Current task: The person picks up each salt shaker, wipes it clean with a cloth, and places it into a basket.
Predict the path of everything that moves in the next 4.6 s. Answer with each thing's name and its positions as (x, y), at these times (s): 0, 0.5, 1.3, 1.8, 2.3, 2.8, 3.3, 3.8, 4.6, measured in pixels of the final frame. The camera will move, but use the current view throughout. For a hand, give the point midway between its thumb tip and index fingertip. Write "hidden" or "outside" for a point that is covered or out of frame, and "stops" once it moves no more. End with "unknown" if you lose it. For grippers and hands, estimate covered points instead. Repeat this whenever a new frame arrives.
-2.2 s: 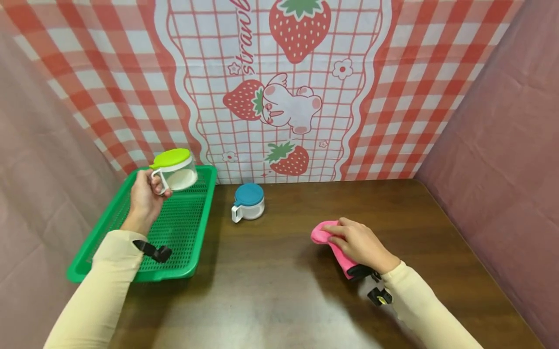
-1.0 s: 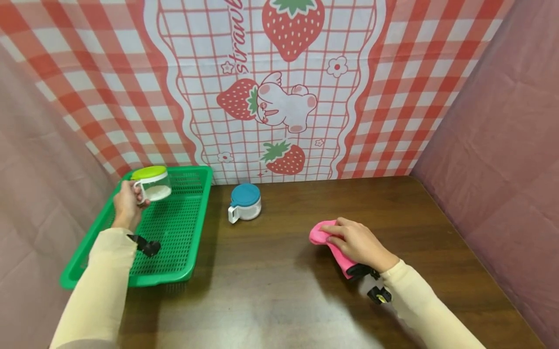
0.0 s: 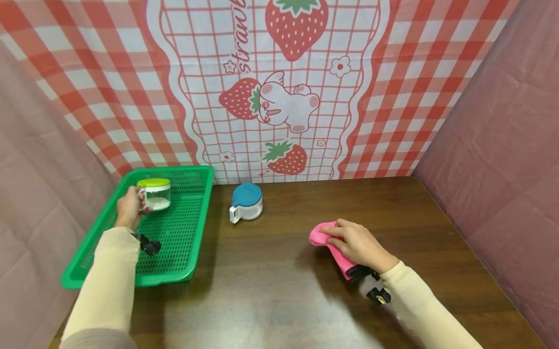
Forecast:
left hand: (148, 191) (153, 195) (156, 205) (151, 208) (143, 202) (148, 186) (169, 176) (184, 172) (211, 171)

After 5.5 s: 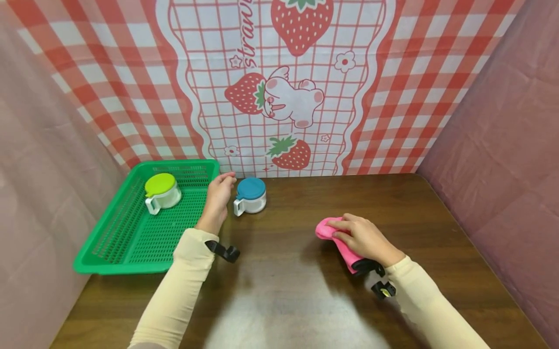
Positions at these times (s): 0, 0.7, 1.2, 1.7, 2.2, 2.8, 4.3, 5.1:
left hand: (240, 176) (242, 190) (238, 198) (245, 202) (253, 205) (256, 207) (251, 209) (248, 210)

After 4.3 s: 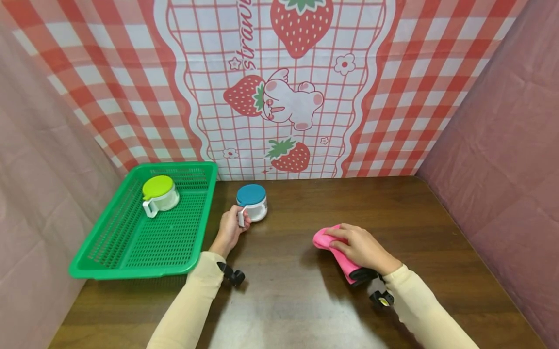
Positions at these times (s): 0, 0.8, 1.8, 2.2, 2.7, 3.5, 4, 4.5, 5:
salt shaker with blue lid: (252, 203) (253, 206) (254, 208) (256, 209) (259, 211) (248, 212) (258, 214) (264, 216) (269, 212)
left hand: (250, 212) (247, 213) (249, 214) (250, 215) (252, 217) (241, 217) (251, 220) (257, 223) (261, 217)

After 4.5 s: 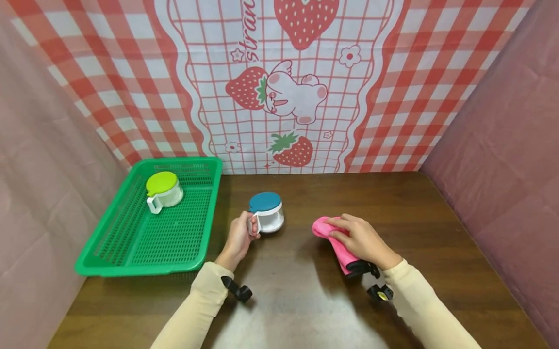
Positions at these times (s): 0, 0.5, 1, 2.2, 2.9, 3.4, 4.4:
salt shaker with blue lid: (266, 211) (271, 207) (270, 202) (281, 199) (288, 197) (293, 193) (288, 189)
pink cloth with black edge: (337, 245) (339, 246) (339, 244) (327, 225) (317, 219) (316, 215) (310, 219)
left hand: (259, 218) (264, 213) (261, 207) (271, 204) (280, 202) (286, 198) (280, 194)
right hand: (332, 227) (333, 227) (333, 227) (325, 205) (315, 201) (313, 199) (301, 213)

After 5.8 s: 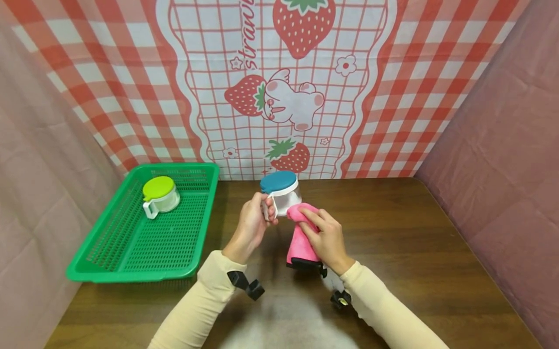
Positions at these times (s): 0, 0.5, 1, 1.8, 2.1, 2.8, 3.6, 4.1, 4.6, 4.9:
salt shaker with blue lid: (280, 193) (276, 195) (281, 197) (283, 199) (282, 203) (284, 207) (282, 208) (280, 209) (283, 210) (284, 212)
pink cloth with black edge: (301, 236) (304, 231) (293, 236) (298, 236) (301, 235) (309, 232) (307, 238) (306, 238) (310, 236) (313, 235)
left hand: (274, 200) (270, 202) (277, 207) (280, 213) (278, 215) (274, 219) (272, 220) (270, 222) stops
right hand: (304, 217) (310, 208) (298, 211) (304, 209) (306, 209) (315, 205) (312, 211) (311, 211) (314, 208) (317, 207)

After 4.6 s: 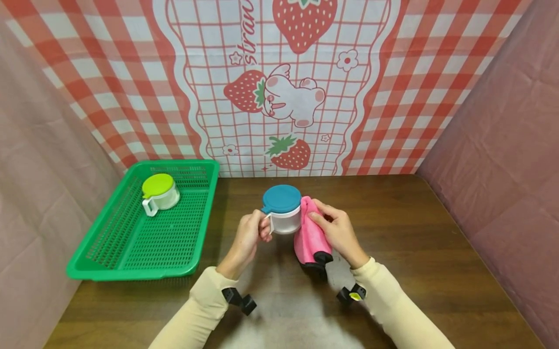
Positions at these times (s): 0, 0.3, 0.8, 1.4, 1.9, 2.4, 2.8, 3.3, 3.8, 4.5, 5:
pink cloth with black edge: (311, 234) (314, 233) (311, 236) (311, 238) (310, 239) (310, 240) (308, 240) (308, 242) (306, 242) (304, 247) (304, 247)

